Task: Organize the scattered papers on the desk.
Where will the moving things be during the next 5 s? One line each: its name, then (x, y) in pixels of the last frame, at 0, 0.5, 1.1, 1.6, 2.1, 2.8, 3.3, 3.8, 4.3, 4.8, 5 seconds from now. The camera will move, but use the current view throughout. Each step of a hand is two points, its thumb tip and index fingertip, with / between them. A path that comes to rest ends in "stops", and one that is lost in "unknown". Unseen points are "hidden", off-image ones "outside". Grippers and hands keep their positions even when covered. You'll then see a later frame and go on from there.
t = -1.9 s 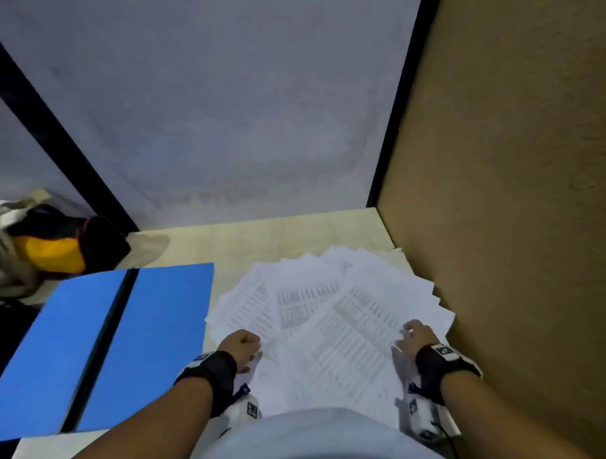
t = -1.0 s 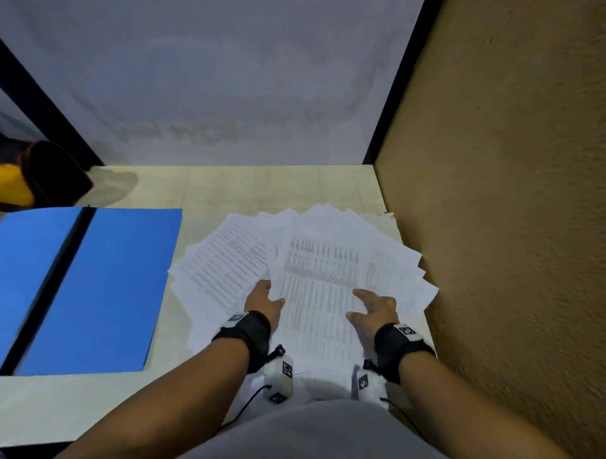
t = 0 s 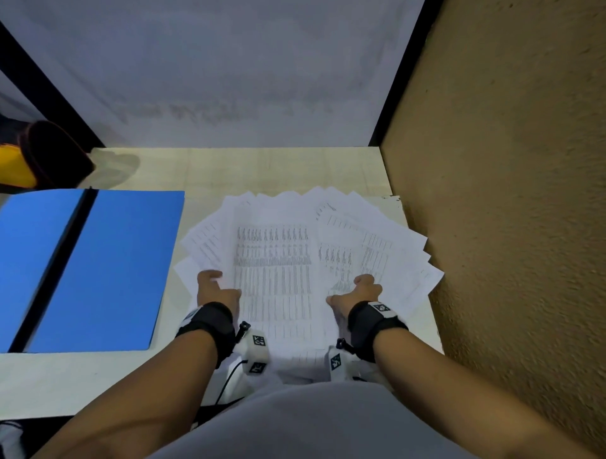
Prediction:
bunch of white printed papers: (279, 279) (310, 291) (326, 289) (321, 293) (291, 290) (287, 288) (316, 290) (332, 289) (291, 289) stops
left hand: (240, 294)/(222, 274) (267, 298)/(237, 271) (296, 298)/(279, 284) (299, 293)/(287, 273) (260, 297)/(251, 289) (246, 294)/(243, 285) (279, 286)/(277, 273) (309, 298)/(297, 273) (254, 301)/(236, 291) (260, 302)/(244, 293) (264, 297)/(259, 292)
right hand: (328, 295)/(355, 281) (366, 293)/(399, 288) (342, 298)/(373, 293) (358, 297)/(361, 296) (338, 302)/(353, 280) (365, 287)/(399, 274) (384, 297)/(384, 293) (386, 283)/(383, 283) (369, 291)/(372, 292) (360, 261)/(353, 273) (335, 291)/(344, 273)

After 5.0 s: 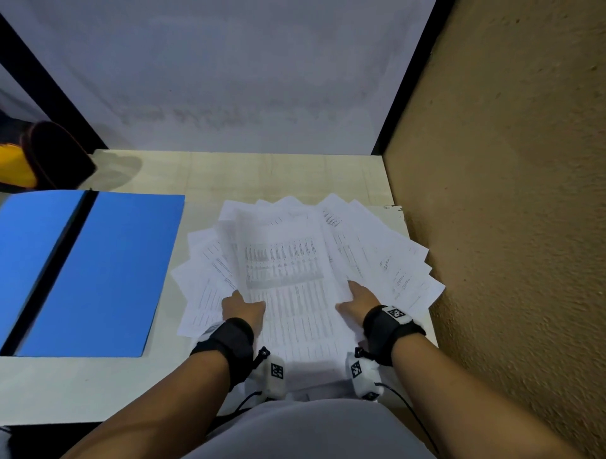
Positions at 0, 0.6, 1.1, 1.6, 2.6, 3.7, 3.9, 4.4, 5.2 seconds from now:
bunch of white printed papers: (292, 295) (287, 288) (273, 299) (294, 298) (327, 286) (282, 288) (287, 293) (289, 294) (294, 297)
left hand: (261, 306)/(257, 300) (255, 289)/(232, 292) (232, 296)/(221, 301) (270, 298)/(257, 278) (260, 265)/(222, 242) (232, 279)/(214, 273) (234, 280)/(220, 267) (228, 273)/(217, 266) (260, 292)/(247, 285)
right hand: (333, 301)/(343, 283) (331, 299)/(331, 287) (337, 280)/(348, 272) (336, 283)/(344, 298) (376, 296)/(382, 283) (349, 304)/(384, 280) (349, 308)/(388, 288) (377, 293)/(383, 287) (317, 303)/(329, 287)

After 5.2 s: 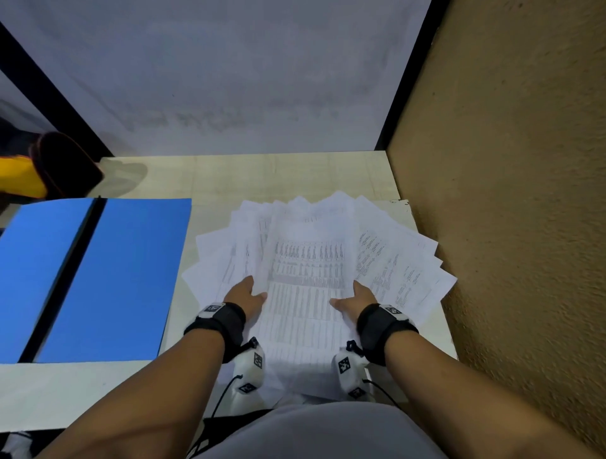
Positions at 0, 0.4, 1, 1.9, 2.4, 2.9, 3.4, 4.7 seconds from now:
bunch of white printed papers: (305, 295) (330, 289) (330, 296) (345, 300) (348, 297) (324, 292) (310, 299) (300, 301)
left hand: (270, 291)/(257, 285) (249, 277)/(231, 269) (283, 278)/(279, 289) (282, 249)/(266, 222) (294, 254)/(282, 244) (258, 307)/(249, 301) (287, 305)/(276, 289) (245, 291)/(230, 316)
right hand: (328, 300)/(339, 283) (368, 300)/(379, 286) (350, 290)/(365, 277) (387, 305)/(402, 301) (401, 310)/(410, 306) (368, 287)/(377, 285) (337, 297)/(336, 285) (401, 292)/(402, 291)

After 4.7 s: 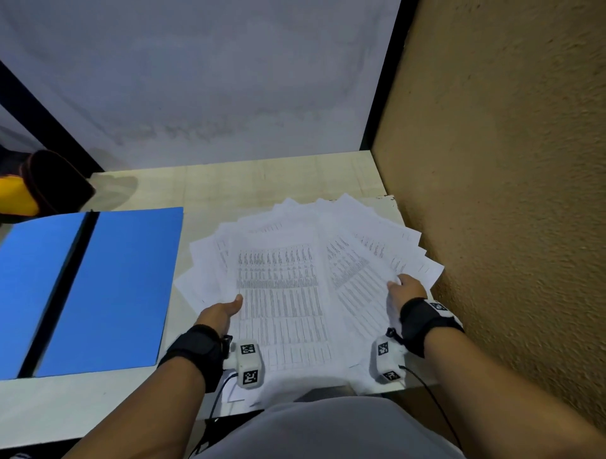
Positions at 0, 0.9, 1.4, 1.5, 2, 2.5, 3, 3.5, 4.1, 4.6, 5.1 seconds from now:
bunch of white printed papers: (294, 298) (303, 297) (318, 292) (314, 288) (302, 293) (333, 291) (326, 289) (326, 281) (293, 297) (296, 293) (300, 292)
left hand: (240, 292)/(227, 318) (274, 314)/(257, 303) (230, 283)/(206, 273) (225, 284)/(213, 273) (255, 278)/(243, 283) (243, 288)/(226, 277) (254, 285)/(227, 277) (253, 288)/(244, 290) (270, 296)/(240, 289) (259, 300)/(246, 290) (247, 298)/(230, 295)
right hand: (391, 283)/(392, 282) (330, 304)/(340, 294) (361, 285)/(371, 279) (351, 280)/(357, 275) (327, 290)/(350, 256) (391, 290)/(387, 283) (365, 286)/(362, 274) (369, 281)/(368, 270) (326, 278)/(327, 269) (375, 280)/(398, 281) (409, 255)/(403, 251)

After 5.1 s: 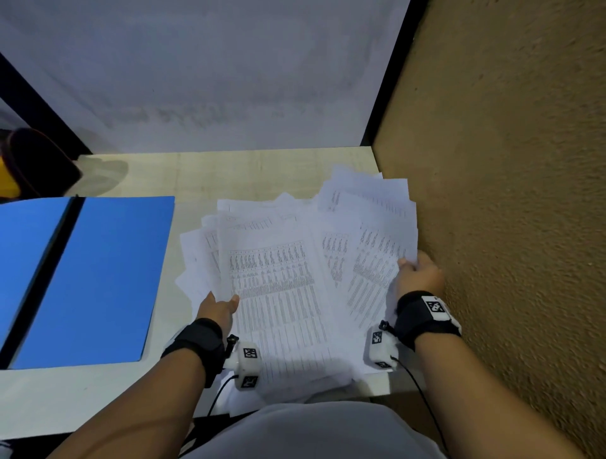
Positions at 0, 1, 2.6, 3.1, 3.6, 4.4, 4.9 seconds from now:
bunch of white printed papers: (294, 292) (284, 288) (285, 294) (284, 291) (283, 285) (282, 290) (288, 294)
left hand: (238, 295)/(220, 291) (245, 289)/(231, 290) (254, 284)/(225, 289) (238, 311)/(215, 301) (239, 309)/(219, 302) (242, 312)/(216, 307) (234, 315)/(218, 303)
right hand: (407, 259)/(401, 254) (350, 282)/(355, 279) (331, 271)/(323, 256) (366, 289)/(402, 291) (362, 288)/(391, 284) (347, 299)/(374, 289) (387, 270)/(388, 263)

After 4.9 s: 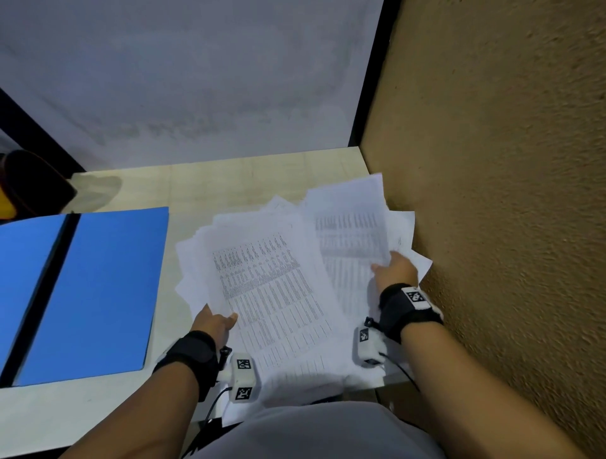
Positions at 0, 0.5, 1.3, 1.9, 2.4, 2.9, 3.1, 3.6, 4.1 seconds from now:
bunch of white printed papers: (284, 293) (277, 303) (283, 296) (267, 293) (259, 292) (270, 298) (271, 300) (266, 302) (278, 290)
left hand: (233, 318)/(216, 308) (237, 315)/(213, 305) (221, 298)/(208, 304) (228, 308)/(217, 289) (208, 310)/(196, 296) (214, 317)/(196, 304) (213, 316)/(196, 305) (216, 316)/(204, 302) (216, 290)/(206, 296)
right hand: (379, 263)/(380, 257) (381, 184)/(390, 158) (346, 283)/(337, 279) (342, 272)/(376, 270) (367, 260)/(369, 256) (364, 299)/(388, 277) (362, 301)/(397, 281) (401, 225)/(404, 217) (312, 279)/(315, 263)

